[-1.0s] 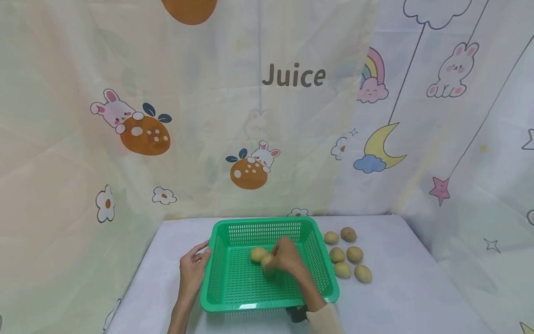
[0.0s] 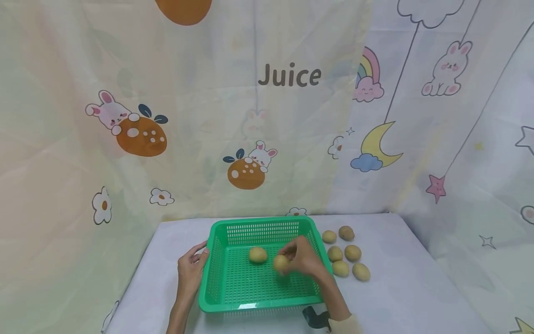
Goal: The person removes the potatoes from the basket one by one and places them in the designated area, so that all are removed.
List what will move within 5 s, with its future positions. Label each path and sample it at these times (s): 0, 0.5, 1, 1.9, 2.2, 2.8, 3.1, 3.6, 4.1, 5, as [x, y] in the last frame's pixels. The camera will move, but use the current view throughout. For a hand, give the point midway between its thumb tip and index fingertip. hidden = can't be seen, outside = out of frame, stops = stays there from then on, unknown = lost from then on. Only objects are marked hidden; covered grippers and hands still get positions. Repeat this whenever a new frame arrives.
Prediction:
yellow-brown potato: [281, 263] [294, 261] [310, 257] [337, 254] [346, 257] [350, 269] [349, 273] [349, 279] [349, 284] [347, 288]
right hand: [282, 267] [294, 265] [310, 261] [342, 258] [349, 261] [354, 273] [354, 278] [353, 283] [354, 287] [352, 290]

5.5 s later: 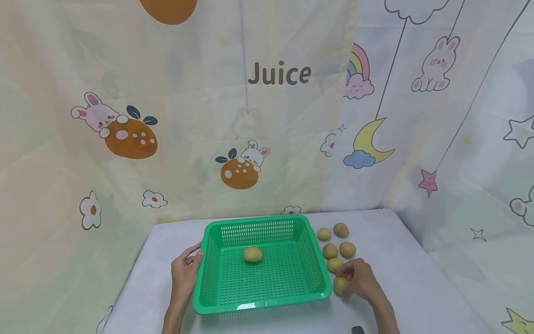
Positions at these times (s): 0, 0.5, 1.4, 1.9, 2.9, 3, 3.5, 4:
right hand: [345, 287] [344, 286] [343, 286] [341, 285] [342, 279] [342, 279] [344, 270] [343, 262]

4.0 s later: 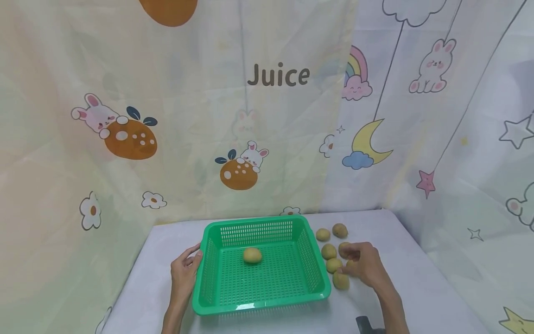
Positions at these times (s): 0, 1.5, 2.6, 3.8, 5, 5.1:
right hand: [342, 262] [308, 234] [276, 232] [257, 241] [255, 250] [255, 251]

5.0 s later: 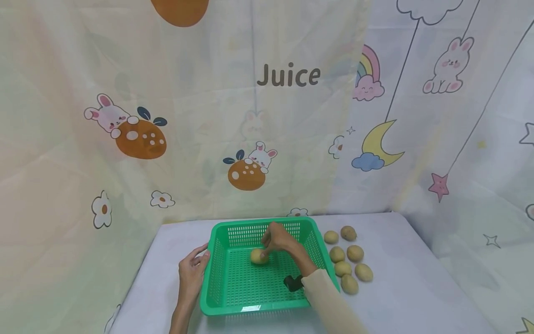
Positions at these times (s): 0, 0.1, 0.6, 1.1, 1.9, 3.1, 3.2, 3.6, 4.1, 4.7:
oval yellow potato: [259, 256] [259, 256] [259, 255] [259, 255] [260, 256] [259, 253] [259, 252] [256, 249] [256, 242] [259, 236]
right hand: [262, 251] [262, 252] [263, 255] [262, 257] [262, 258] [262, 255] [261, 254] [259, 251] [259, 246] [262, 240]

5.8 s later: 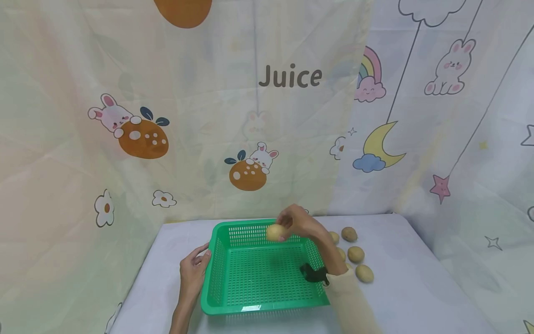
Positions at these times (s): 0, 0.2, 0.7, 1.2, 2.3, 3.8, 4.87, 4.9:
oval yellow potato: [276, 233] [279, 234] [290, 235] [299, 235] [325, 241] [360, 264] [372, 279] [372, 279]
right hand: [280, 235] [283, 237] [293, 238] [302, 239] [329, 245] [367, 264] [379, 281] [379, 282]

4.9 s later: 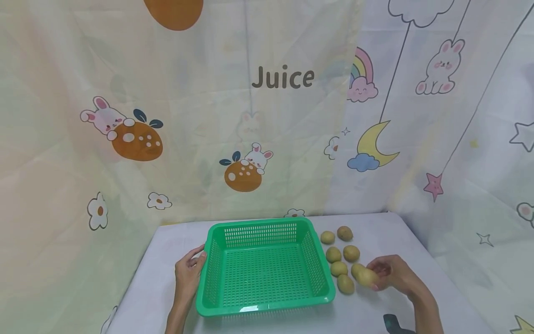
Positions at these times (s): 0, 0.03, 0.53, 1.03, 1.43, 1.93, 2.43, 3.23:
oval yellow potato: [367, 277] [367, 277] [369, 284] [368, 290] stops
right hand: [374, 280] [374, 280] [376, 285] [376, 290] stops

